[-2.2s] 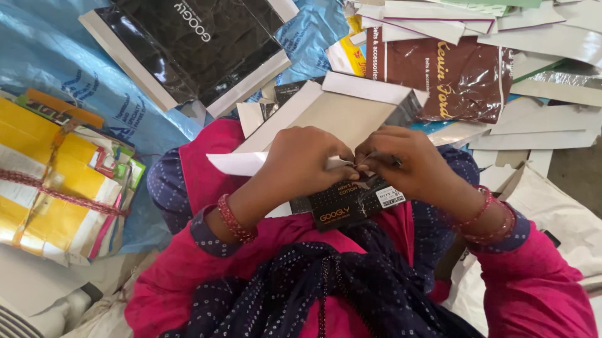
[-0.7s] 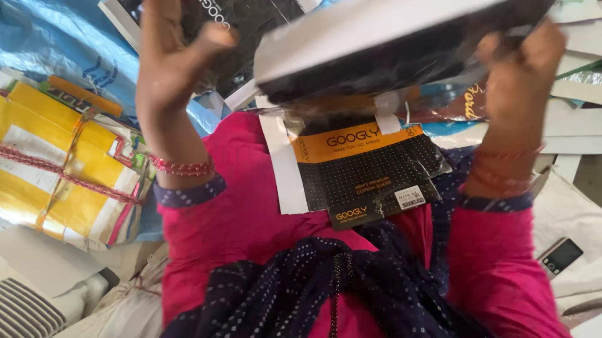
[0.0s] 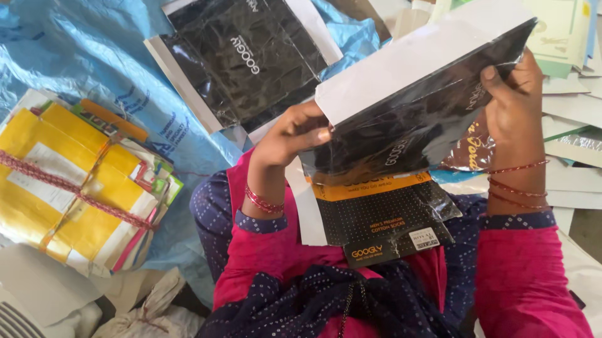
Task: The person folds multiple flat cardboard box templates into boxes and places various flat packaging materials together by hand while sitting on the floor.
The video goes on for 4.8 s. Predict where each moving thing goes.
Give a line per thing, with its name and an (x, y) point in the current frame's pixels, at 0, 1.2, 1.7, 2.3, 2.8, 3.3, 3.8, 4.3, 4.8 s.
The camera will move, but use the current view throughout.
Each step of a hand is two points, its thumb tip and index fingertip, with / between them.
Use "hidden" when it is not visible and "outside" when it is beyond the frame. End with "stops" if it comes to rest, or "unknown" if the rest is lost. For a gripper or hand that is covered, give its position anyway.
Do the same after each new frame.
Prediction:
black Googly ankle socks cardboard box: (419, 103) (491, 164) (482, 165) (491, 183) (475, 139) (450, 143) (381, 113) (361, 133) (368, 135)
left hand: (328, 138)/(340, 123) (357, 152)/(363, 140) (364, 142)/(364, 139) (258, 97)/(257, 92) (362, 150)/(361, 143) (348, 164)/(340, 136) (323, 124)/(317, 110) (295, 128)/(311, 122) (361, 177)/(360, 152)
right hand: (485, 71)/(496, 46) (384, 151)/(383, 145) (378, 148)/(385, 151) (378, 169)/(394, 156) (381, 148)/(386, 141) (540, 192)/(550, 187) (528, 229)/(541, 220) (426, 193)/(449, 177) (409, 195)/(404, 189)

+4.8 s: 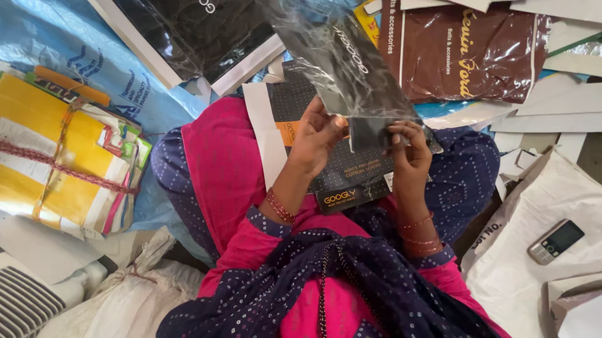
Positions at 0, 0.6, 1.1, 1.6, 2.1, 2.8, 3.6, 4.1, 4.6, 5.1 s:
black Googly ankle socks cardboard box: (348, 70) (332, 61) (337, 63) (324, 75) (328, 81) (328, 81) (330, 81) (330, 75) (357, 70) (366, 97)
left hand: (342, 120)/(340, 92) (325, 105)/(325, 96) (351, 144)/(348, 117) (323, 152)/(335, 145) (324, 159)/(321, 153) (301, 150)/(303, 143) (299, 137)/(299, 133) (305, 150)/(299, 138) (346, 124)/(348, 115) (431, 142)/(449, 110)
right hand: (396, 135)/(390, 130) (380, 144)/(382, 134) (379, 149)/(376, 139) (356, 163)/(354, 135) (335, 167)/(323, 143) (316, 146)/(316, 138) (308, 135)/(312, 135) (316, 125)/(323, 124) (359, 126)/(346, 117) (451, 133)/(465, 138)

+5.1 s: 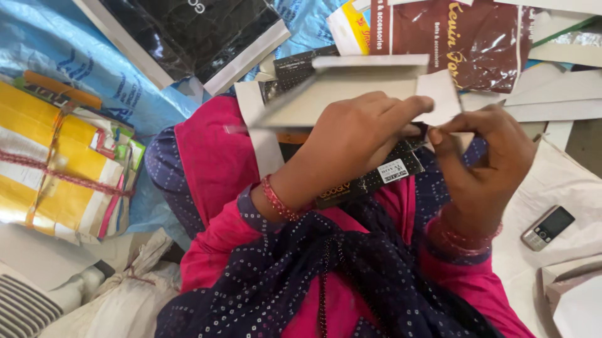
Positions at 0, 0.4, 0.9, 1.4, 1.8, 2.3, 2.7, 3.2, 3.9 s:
black Googly ankle socks cardboard box: (348, 92) (339, 91) (380, 96) (355, 92) (344, 88) (380, 121) (386, 126) (330, 103) (341, 115)
left hand: (414, 135)/(430, 102) (411, 122)/(423, 111) (391, 101)/(395, 93) (406, 123)/(416, 115) (421, 153)/(432, 145) (316, 201)/(321, 134) (290, 162)/(297, 152) (310, 155)/(310, 149) (330, 170)/(340, 158)
right hand: (434, 125)/(448, 129) (434, 121)/(437, 117) (430, 144)/(434, 160) (543, 170)/(553, 160) (421, 145)/(421, 131) (471, 147)/(471, 156) (478, 151)/(489, 162) (425, 174)/(429, 138) (391, 172)/(409, 182)

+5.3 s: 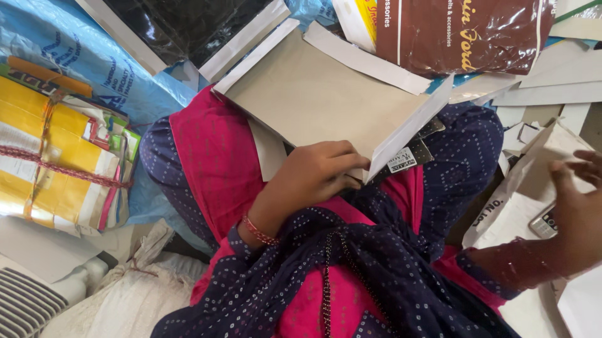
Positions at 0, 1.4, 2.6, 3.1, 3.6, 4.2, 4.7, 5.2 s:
black Googly ankle socks cardboard box: (325, 101) (314, 76) (300, 114) (299, 117) (304, 121) (310, 128) (305, 121) (411, 137)
left hand: (357, 185)/(363, 165) (284, 114)/(277, 111) (271, 157)/(271, 154) (246, 171)/(263, 164) (251, 164)/(265, 150) (272, 188)/(266, 162) (248, 159)/(235, 183) (265, 174)/(257, 155)

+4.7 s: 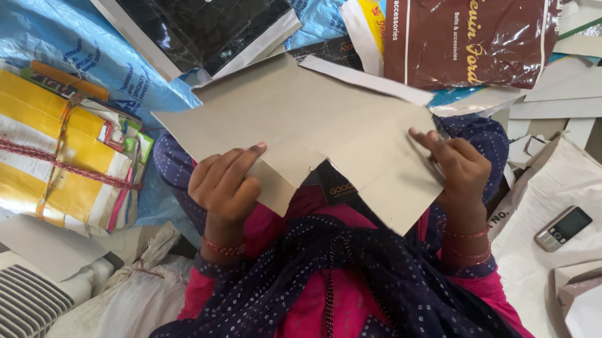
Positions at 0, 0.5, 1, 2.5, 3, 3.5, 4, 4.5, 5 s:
black Googly ankle socks cardboard box: (315, 127) (420, 146) (407, 117) (390, 128) (405, 91) (408, 88) (408, 95) (407, 90) (397, 94)
left hand: (258, 162)/(245, 186) (274, 177)/(267, 159) (223, 236)/(226, 154) (296, 105)/(293, 79) (301, 87)/(276, 69) (320, 113)/(317, 91) (325, 170)/(328, 140) (341, 157)/(333, 131) (333, 144)/(322, 124)
right hand: (410, 158)/(416, 137) (498, 169)/(522, 138) (546, 109)/(572, 85) (431, 28)/(444, 18) outside (500, 31)/outside (466, 33)/(461, 4) (466, 26)/outside (412, 34)/(414, 5)

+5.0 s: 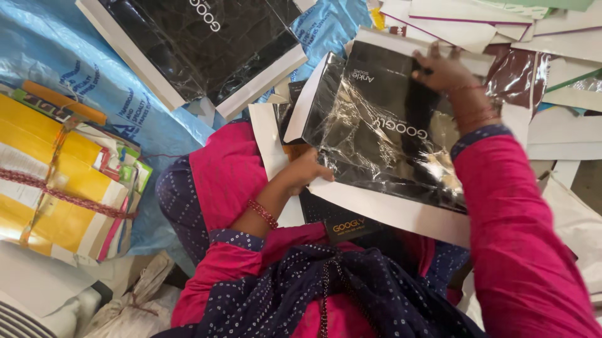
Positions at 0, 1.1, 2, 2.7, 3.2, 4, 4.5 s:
black Googly ankle socks cardboard box: (395, 130) (342, 154) outside outside outside outside outside
left hand: (331, 176)/(320, 154) (282, 165)/(252, 104) outside (178, 78)/(155, 37) (179, 76)/(154, 36) (188, 68)/(170, 43) (389, 154)/(390, 148)
right hand: (410, 72)/(413, 46) (436, 90)/(461, 73) outside (250, 38)/(245, 13) (246, 73)/(244, 42) (368, 116)/(384, 84) (370, 74)/(397, 35)

